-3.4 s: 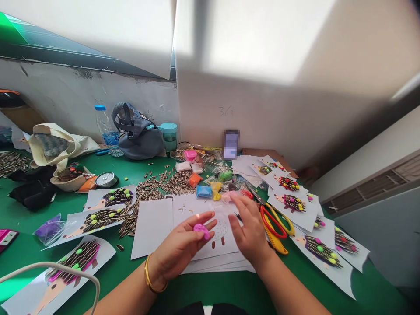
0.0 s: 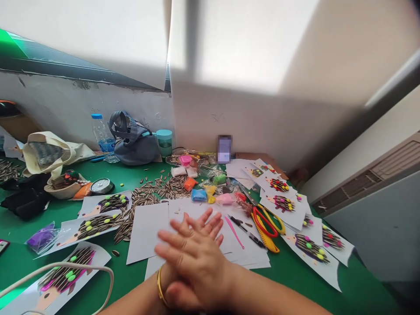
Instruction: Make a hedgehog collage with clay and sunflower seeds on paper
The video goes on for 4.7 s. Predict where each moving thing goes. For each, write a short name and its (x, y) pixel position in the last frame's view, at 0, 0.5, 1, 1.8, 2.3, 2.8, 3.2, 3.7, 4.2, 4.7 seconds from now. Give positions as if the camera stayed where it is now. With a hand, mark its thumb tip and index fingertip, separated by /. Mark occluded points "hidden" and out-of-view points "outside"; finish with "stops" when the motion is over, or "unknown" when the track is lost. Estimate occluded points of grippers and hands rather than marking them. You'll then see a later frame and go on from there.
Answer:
magenta clay lump: hidden hidden hidden (190, 212) (194, 214) (194, 215) (197, 220) (196, 219) (196, 218) (199, 220)
left hand: (195, 216)/(208, 207) (187, 212)/(210, 206) unknown
right hand: (175, 276)/(163, 243) (181, 264)/(171, 235) (183, 262)/(178, 225) (213, 217)/(208, 203) (207, 225)/(205, 206) (207, 224)/(204, 212) (204, 230)/(203, 211) (205, 228)/(202, 215) (207, 225)/(202, 215) (208, 223)/(202, 215)

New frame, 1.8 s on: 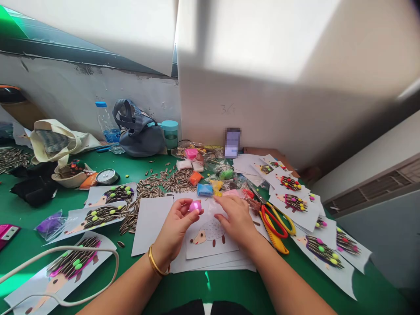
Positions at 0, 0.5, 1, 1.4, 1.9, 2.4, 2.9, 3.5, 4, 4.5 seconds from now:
magenta clay lump: (196, 207) (200, 209) (200, 210) (203, 216) (202, 215) (202, 214) (205, 216) (207, 217) (208, 221) (208, 221)
left hand: (199, 208)/(194, 200) (202, 214)/(198, 204) (201, 216)/(199, 205) (203, 221)/(204, 210) (204, 220)/(202, 210) (203, 219)/(204, 210) (204, 220)/(208, 212) (206, 219)/(209, 216) (207, 222)/(211, 218) (204, 222)/(212, 214)
right hand: (219, 213)/(214, 198) (213, 221)/(211, 201) (213, 220)/(210, 208) (209, 225)/(209, 206) (211, 224)/(208, 211) (213, 221)/(208, 210) (214, 219)/(208, 210) (209, 228)/(207, 209) (209, 228)/(205, 210) (208, 229)/(203, 210)

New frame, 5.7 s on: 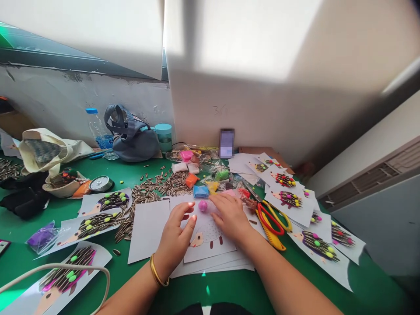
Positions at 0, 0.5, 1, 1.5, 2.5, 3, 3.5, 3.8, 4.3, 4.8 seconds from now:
yellow clay in clear bag: (213, 187) (213, 187) (213, 187) (213, 187) (213, 187) (211, 196) (205, 222) (209, 219) stops
brown clay in clear bag: hidden (250, 204) (216, 217) (208, 223) hidden hidden (244, 209) stops
left hand: (193, 216)/(194, 205) (194, 216)/(197, 225) (202, 221)/(204, 217) (205, 223)/(200, 227) (198, 217)/(201, 212) (195, 216)/(196, 209) (196, 215)/(196, 217) (195, 213)/(198, 212) (199, 218)/(196, 225) (200, 220)/(194, 224)
right hand: (215, 211)/(209, 198) (250, 208)/(253, 206) (216, 222)/(214, 215) (205, 232)/(204, 223) (220, 191)/(220, 192) (216, 191)/(215, 200) (205, 228)/(205, 215) (212, 219)/(207, 221) (213, 218)/(208, 216) (211, 223)/(209, 208)

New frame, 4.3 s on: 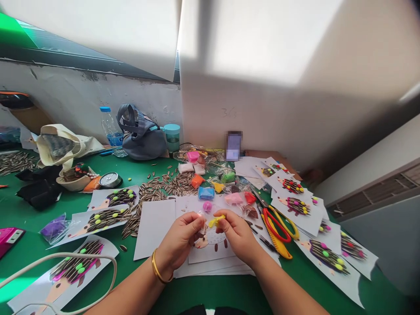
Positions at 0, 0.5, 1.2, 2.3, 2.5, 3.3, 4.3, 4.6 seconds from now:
yellow clay in clear bag: (215, 221) (215, 219) (217, 219) (215, 225) (215, 233) (217, 230) (220, 224) (216, 226)
left hand: (206, 219)/(203, 226) (207, 221)/(201, 224) (207, 222)/(203, 222) (208, 222)/(210, 224) (210, 226)/(210, 231) (213, 235)/(207, 236) (211, 232)/(216, 229) (213, 235)/(206, 236)
right hand: (220, 220)/(214, 218) (218, 225)/(215, 210) (224, 217)/(218, 213) (220, 222)/(219, 220) (219, 225)/(215, 228) (218, 223)/(216, 228) (217, 227)/(216, 227) (220, 223)/(217, 220)

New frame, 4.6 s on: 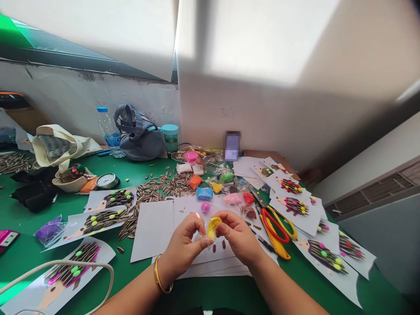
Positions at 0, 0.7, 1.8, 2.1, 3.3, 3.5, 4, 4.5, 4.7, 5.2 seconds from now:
yellow clay in clear bag: (214, 227) (214, 225) (206, 222) (206, 221) (216, 220) (216, 220) (203, 215) (202, 211) (193, 215) (192, 209)
left hand: (211, 237)/(203, 237) (207, 232)/(203, 233) (204, 229)/(205, 218) (203, 226)/(204, 220) (201, 226)/(203, 217) (205, 229)/(202, 223) (202, 228)/(197, 225) (205, 226)/(200, 205) (200, 218)/(203, 218) (193, 211)/(195, 211)
right hand: (218, 224)/(214, 221) (220, 219)/(216, 218) (209, 237)/(209, 246) (205, 241)/(205, 249) (224, 214)/(220, 223) (224, 214)/(219, 218) (207, 237)/(211, 240) (221, 226)/(221, 237) (221, 230)/(219, 229) (280, 228)/(274, 213)

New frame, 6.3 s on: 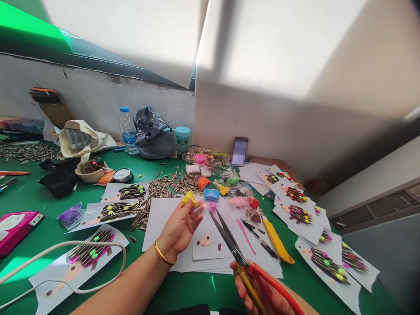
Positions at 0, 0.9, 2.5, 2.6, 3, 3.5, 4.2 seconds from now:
yellow clay in clear bag: (190, 199) (199, 206) (202, 203) (202, 204) (206, 208) (204, 212) (204, 212)
red and yellow scissors: (244, 264) (242, 257) hidden hidden (243, 253) stops
left hand: (192, 200)/(193, 198) (214, 219)/(205, 208) (211, 218)/(207, 205) (212, 219)/(208, 205) (211, 218)/(212, 209) (207, 212)/(208, 219) (207, 212)/(209, 218)
right hand: (276, 292)/(237, 271) (269, 275)/(228, 264) unknown

